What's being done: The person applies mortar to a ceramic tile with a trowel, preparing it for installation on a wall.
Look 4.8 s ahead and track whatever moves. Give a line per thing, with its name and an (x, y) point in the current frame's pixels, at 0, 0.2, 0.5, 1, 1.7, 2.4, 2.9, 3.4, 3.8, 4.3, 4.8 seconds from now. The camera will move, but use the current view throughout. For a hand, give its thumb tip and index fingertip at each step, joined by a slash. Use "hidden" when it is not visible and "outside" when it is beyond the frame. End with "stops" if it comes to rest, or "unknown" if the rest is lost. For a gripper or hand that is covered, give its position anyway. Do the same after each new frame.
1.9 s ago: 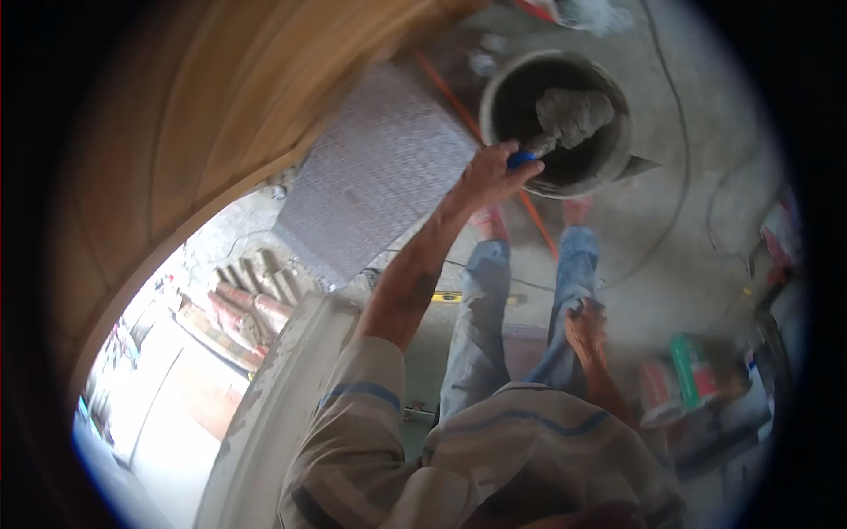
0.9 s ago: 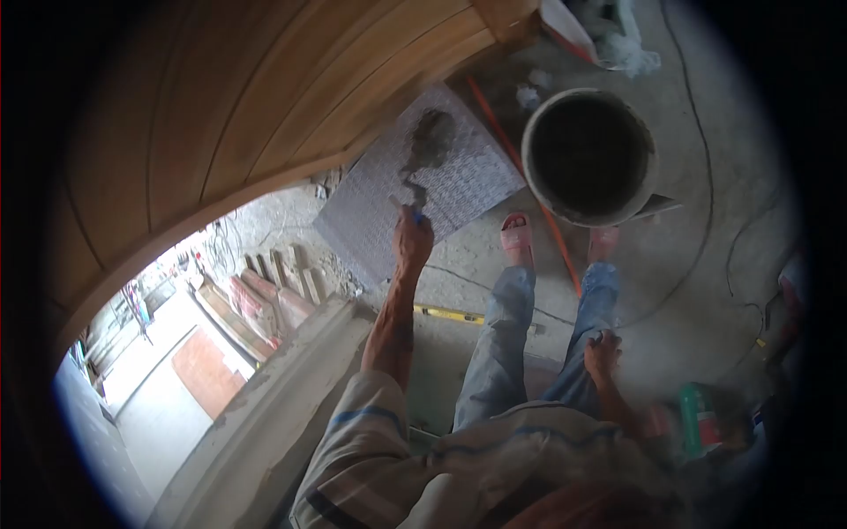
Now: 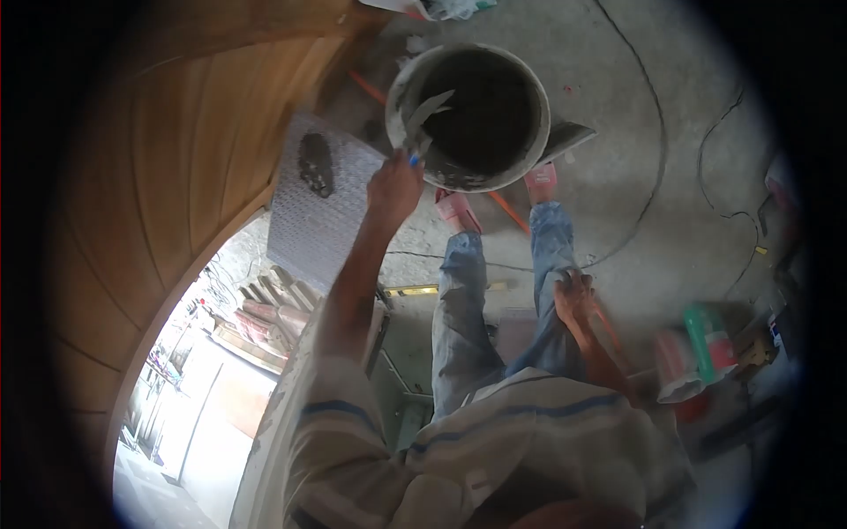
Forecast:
blue-handled trowel: (416, 132) (427, 128) (443, 122) (466, 114) (459, 153) (433, 167) (339, 222) (306, 227) (303, 214) (309, 227) (325, 212)
left hand: (418, 163)/(404, 158) (438, 105)/(436, 105) (459, 123)/(459, 119) (469, 145)/(457, 136) (474, 175)/(462, 170) (444, 187)/(432, 186) (350, 252)/(342, 240) (315, 250)/(309, 236) (301, 229)/(313, 236) (323, 256)/(306, 241) (336, 238)/(336, 239)
right hand: (558, 284)/(570, 273) (569, 279)/(579, 263) (576, 272)/(581, 258) (575, 266)/(582, 253) (563, 275)/(574, 263) (564, 266)/(579, 252) (542, 274)/(558, 268) (517, 292)/(535, 280) (511, 294)/(529, 284) (522, 299)/(539, 286) (518, 299)/(538, 285)

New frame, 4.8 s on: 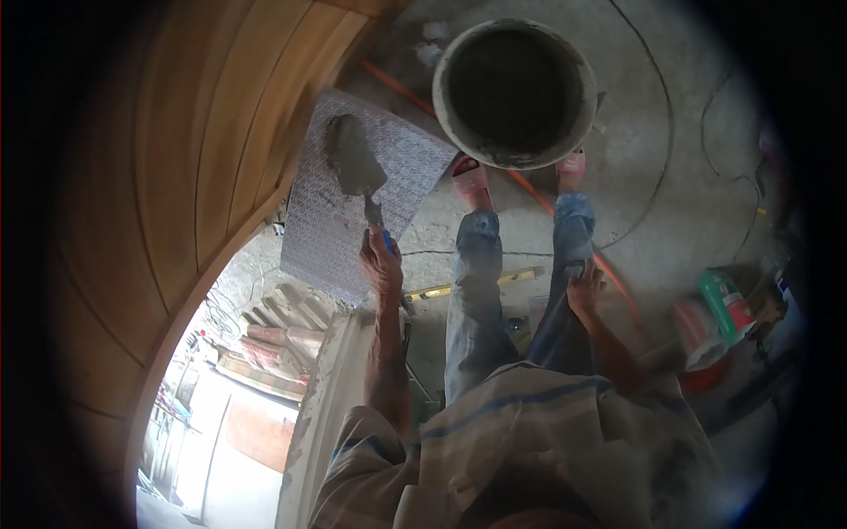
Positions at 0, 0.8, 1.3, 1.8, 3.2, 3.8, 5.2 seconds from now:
blue-handled trowel: (369, 202) (550, 142) (558, 163) (672, 254) (662, 376) (671, 369) (705, 361)
orange-handled trowel: hidden hidden hidden (727, 386) (702, 350) (711, 356) (705, 345)
left hand: (387, 231)/(383, 234) (559, 166)/(537, 172) (559, 188)/(546, 195) (658, 275)/(656, 272) (699, 350)/(698, 345) (711, 352)/(714, 348) (708, 342)/(712, 333)
right hand: (574, 279)/(590, 262) (635, 256)/(641, 239) (634, 278)/(645, 264) (665, 331)/(666, 330) (675, 376)/(673, 371) (682, 370)/(681, 363) (716, 365)/(714, 353)

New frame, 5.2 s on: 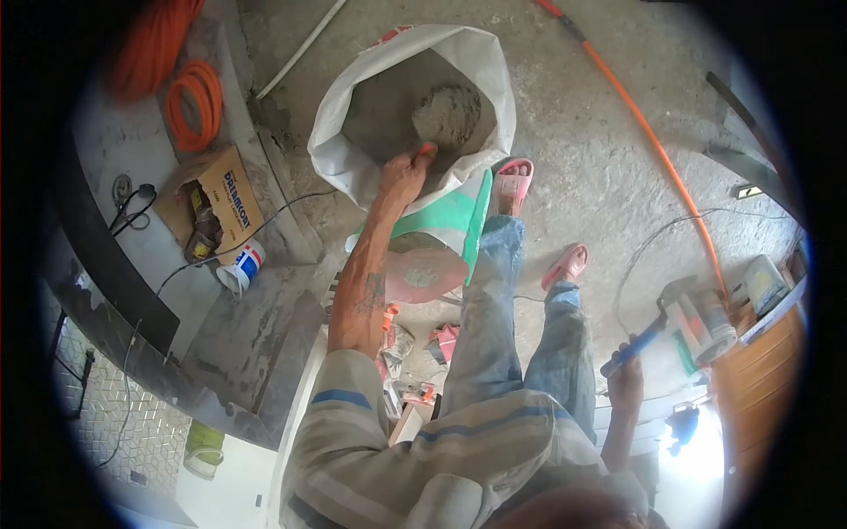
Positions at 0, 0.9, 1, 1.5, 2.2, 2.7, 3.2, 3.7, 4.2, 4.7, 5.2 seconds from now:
blue-handled trowel: (655, 328) (643, 388) (637, 395) (629, 405) (649, 389) (626, 401) (632, 403) (632, 407) (639, 407) (667, 404) (667, 406)
orange-handled trowel: (433, 140) (554, 258) (609, 281) (732, 298) (748, 305) (722, 336) (726, 336) (733, 342) (737, 342) (706, 294) (582, 376)
left hand: (426, 152)/(418, 162) (537, 269)/(511, 280) (594, 291)/(566, 296) (728, 296)/(717, 296) (746, 301)/(742, 299) (719, 332)/(714, 330) (725, 333)/(721, 330) (727, 338)/(730, 333) (728, 337)/(730, 330) (690, 308)/(686, 300) (583, 416)/(534, 446)
right hand: (636, 358)/(632, 338) (623, 401)/(624, 388) (621, 405)/(620, 394) (621, 408)/(619, 403) (652, 388)/(649, 388) (629, 405)/(628, 403) (635, 408)/(633, 406) (633, 412)/(632, 410) (636, 412)/(635, 409) (657, 410)/(655, 405) (675, 404)/(672, 397)

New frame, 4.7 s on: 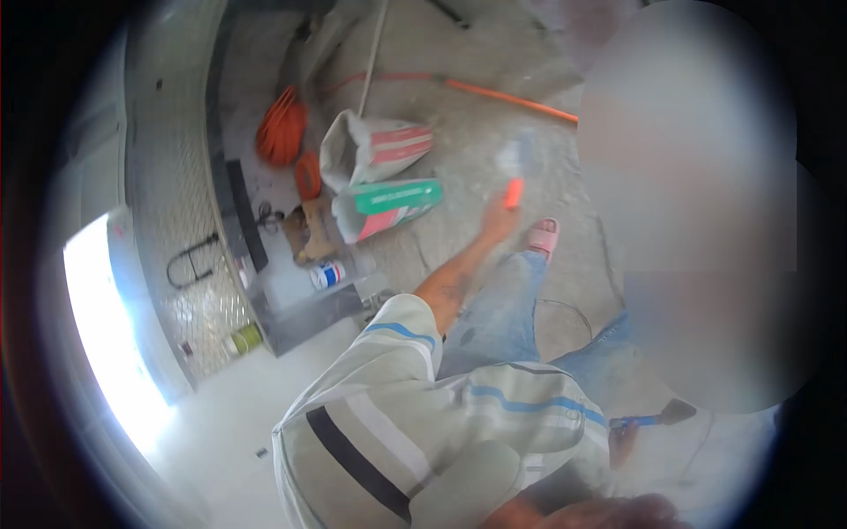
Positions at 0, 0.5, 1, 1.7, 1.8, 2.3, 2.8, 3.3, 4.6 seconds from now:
blue-handled trowel: (654, 419) (599, 388) (633, 397) (788, 368) (794, 362) (779, 355) (764, 348) (790, 370) hidden
orange-handled trowel: (515, 180) (316, 201) hidden hidden hidden hidden hidden hidden hidden
left hand: (515, 205)/(508, 198) (303, 205)/(291, 209) (635, 376)/(626, 365) (784, 368)/(788, 359) (791, 360)/(794, 355) (784, 329)/(783, 324) (764, 351)/(763, 350) (790, 371)/(792, 360) (770, 310)/(769, 304)
right hand: (631, 423)/(634, 417) (607, 384)/(611, 376) (614, 403)/(619, 394) (657, 418)/(664, 415) (668, 410)/(668, 403) (683, 357)/(673, 353) (693, 368)/(680, 363) (701, 395)/(689, 386) (690, 385)/(680, 375)

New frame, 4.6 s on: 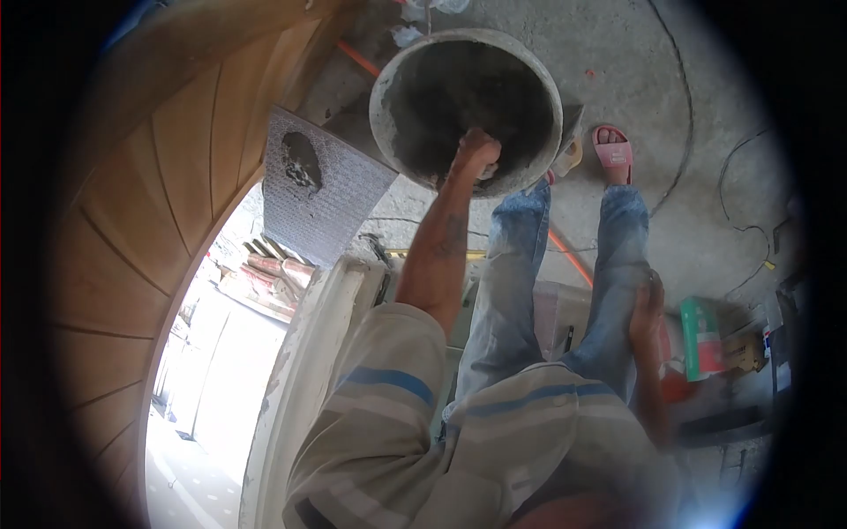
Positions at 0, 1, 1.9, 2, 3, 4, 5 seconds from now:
blue-handled trowel: hidden hidden hidden (511, 160) hidden (479, 68) (451, 80)
left hand: (487, 153)/(489, 156) (495, 104)/(495, 102) (486, 150)/(491, 156) (504, 136)/(511, 140) (486, 129)/(483, 130) (474, 105)/(468, 94) (488, 157)/(483, 158)
right hand: (646, 286)/(654, 272) (646, 288)/(652, 274) (625, 283)/(636, 265) (626, 280)/(636, 260) (607, 292)/(617, 278) (581, 301)/(591, 292) (586, 297)/(594, 289)

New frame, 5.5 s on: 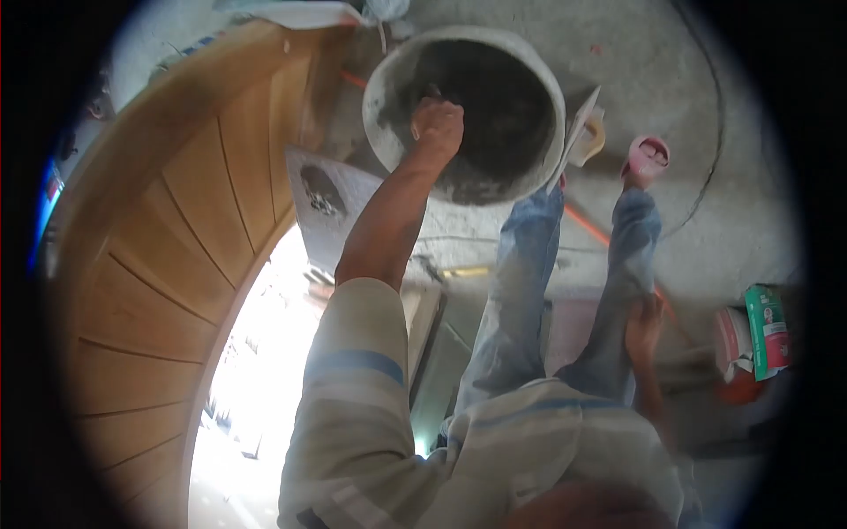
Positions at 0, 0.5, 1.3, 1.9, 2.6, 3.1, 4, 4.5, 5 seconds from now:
blue-handled trowel: (433, 93) hidden hidden (442, 95) (468, 74) (454, 90) (432, 118) (432, 104) (431, 90)
left hand: (451, 128)/(449, 127) (528, 131)/(535, 136) (480, 98)/(477, 98) (440, 138)/(442, 138) (466, 104)/(465, 104) (457, 160)/(449, 166) (433, 133)/(442, 131) (500, 149)/(499, 146) (423, 116)/(417, 113)
right hand: (635, 309)/(644, 298) (657, 275)/(664, 266) (671, 272)/(679, 261) (635, 297)/(644, 286) (615, 308)/(624, 299) (641, 292)/(643, 282) (629, 268)/(634, 262) (588, 307)/(590, 304) (599, 307)/(600, 302)

